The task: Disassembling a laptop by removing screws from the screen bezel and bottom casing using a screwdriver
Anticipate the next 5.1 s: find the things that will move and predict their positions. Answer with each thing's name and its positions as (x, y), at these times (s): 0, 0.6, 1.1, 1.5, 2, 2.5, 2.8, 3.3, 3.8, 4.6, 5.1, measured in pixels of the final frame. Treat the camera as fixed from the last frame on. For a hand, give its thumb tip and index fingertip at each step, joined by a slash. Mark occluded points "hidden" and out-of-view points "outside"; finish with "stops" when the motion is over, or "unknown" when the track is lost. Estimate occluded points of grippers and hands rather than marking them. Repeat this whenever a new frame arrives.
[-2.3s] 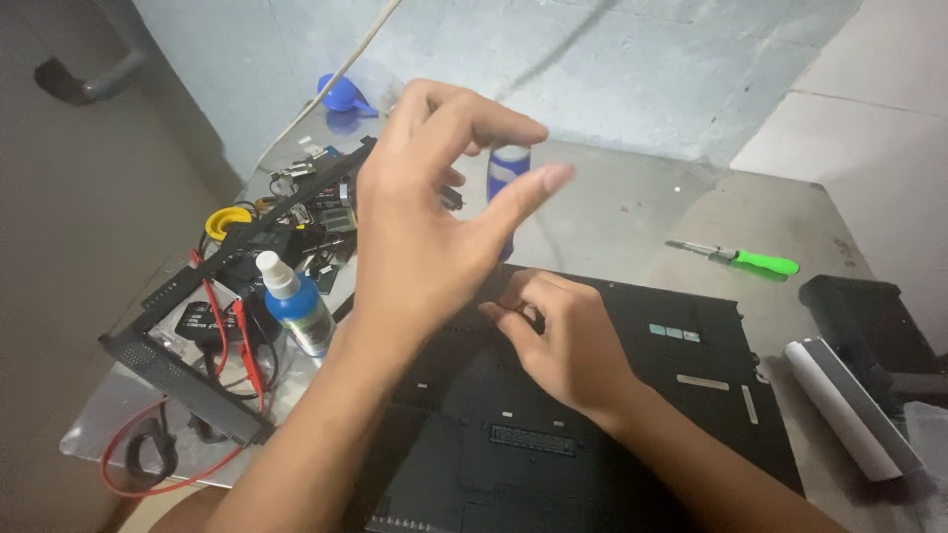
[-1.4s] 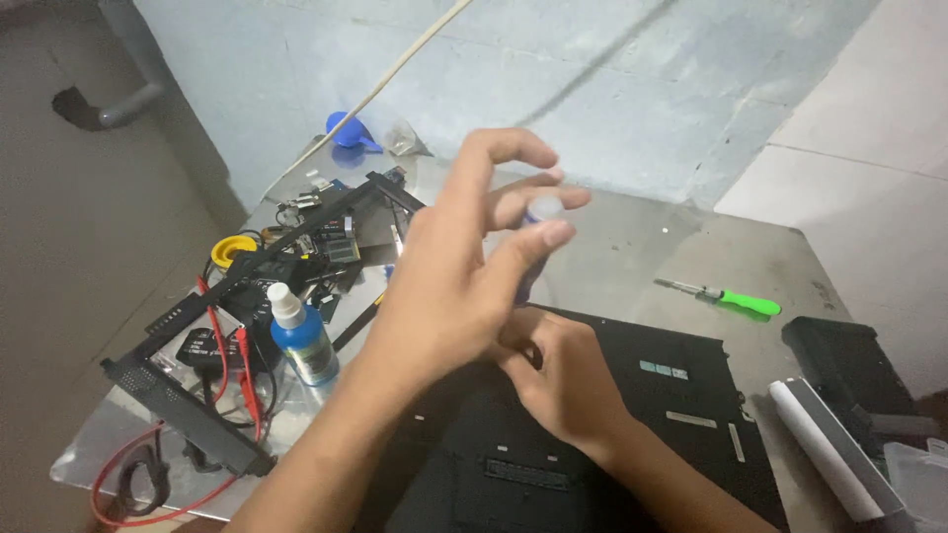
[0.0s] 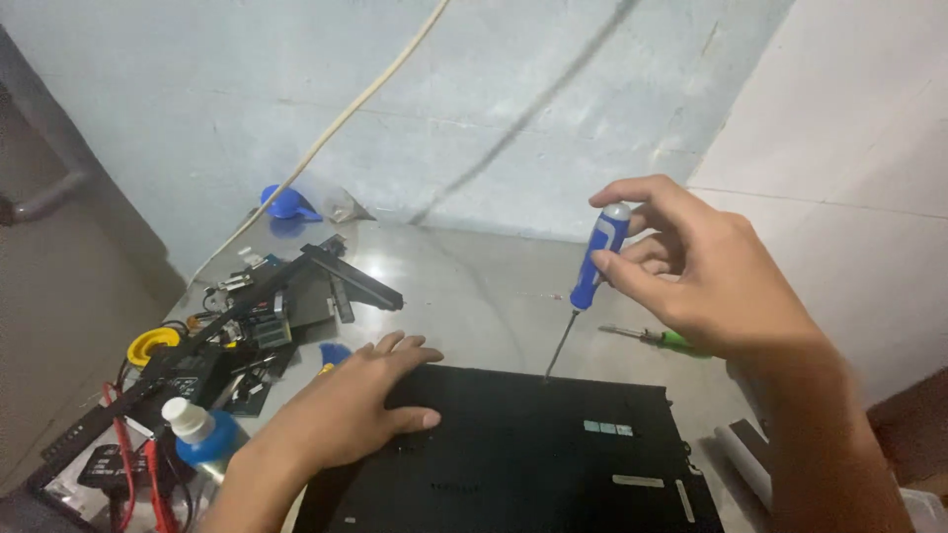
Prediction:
blue and grey screwdriver: (588, 284) (590, 291) (594, 291) (594, 290) (594, 289) (591, 303) (594, 304) (578, 299) (567, 298) (579, 301) (562, 313)
left hand: (433, 419)/(441, 360) (432, 423)/(446, 370) (431, 424)/(444, 370) (432, 422)/(445, 369) (432, 420)/(444, 367) (433, 419)/(444, 367) (434, 418)/(445, 365) (435, 418)/(445, 365) (450, 413)/(445, 369) stops
right hand: (597, 262)/(593, 211) (600, 265)/(597, 226) (605, 266)/(607, 228) (602, 267)/(604, 230) (602, 264)/(606, 228) (598, 254)/(594, 242) (611, 244)/(600, 235) (577, 234)/(588, 239) (594, 247)/(575, 231) (585, 251)/(597, 237) (564, 283)/(576, 266)

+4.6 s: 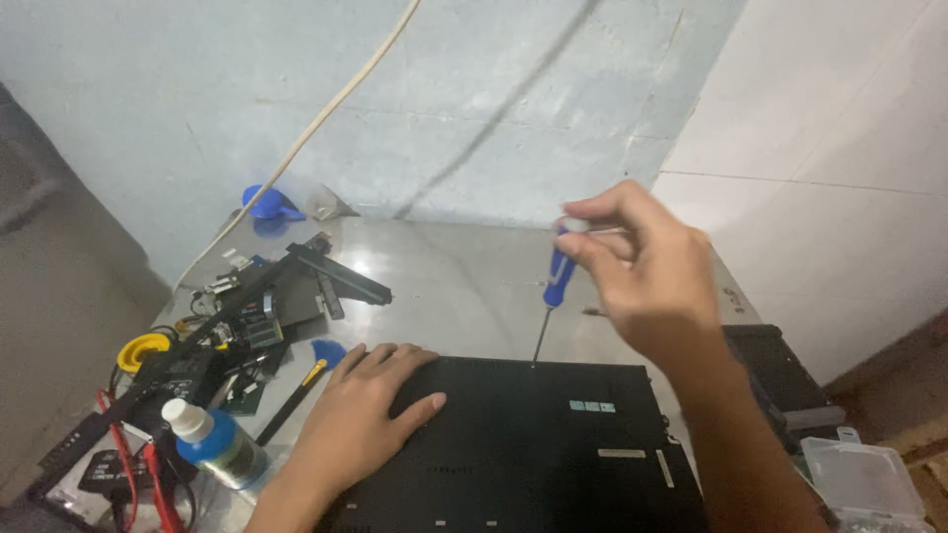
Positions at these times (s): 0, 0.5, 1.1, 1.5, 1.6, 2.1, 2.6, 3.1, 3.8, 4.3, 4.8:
blue and grey screwdriver: (555, 289) (539, 301) (545, 296) (550, 298) (539, 303) (553, 297) (560, 296) stops
right hand: (558, 241)/(570, 227) (540, 272)/(550, 255) (527, 267)/(569, 254) (545, 271)/(568, 259) (540, 279)/(553, 266) (540, 254)/(565, 240) (560, 254)/(561, 236) (554, 251)/(562, 233) (587, 234)/(572, 211) (558, 236)/(587, 222) (554, 235)/(567, 221)

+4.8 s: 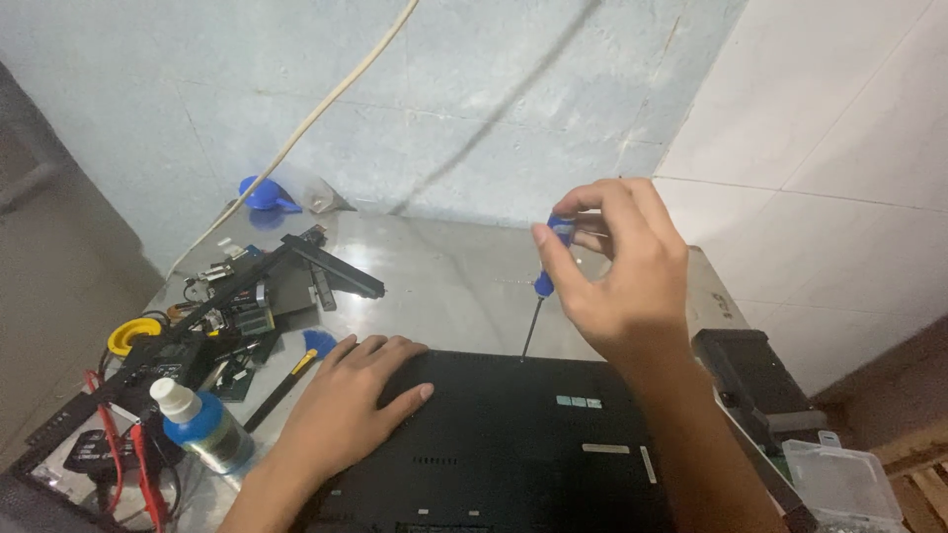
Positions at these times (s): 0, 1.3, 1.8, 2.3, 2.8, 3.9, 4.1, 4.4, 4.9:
left hand: (428, 388)/(425, 357) (405, 357)/(415, 361) stops
right hand: (544, 229)/(557, 214) (542, 230)/(564, 217) (555, 232)/(571, 211) (565, 220)/(573, 200) (566, 217)/(568, 193) (567, 220)/(564, 204) (555, 219)/(573, 217) (565, 218)/(560, 208) (567, 221)/(561, 205)

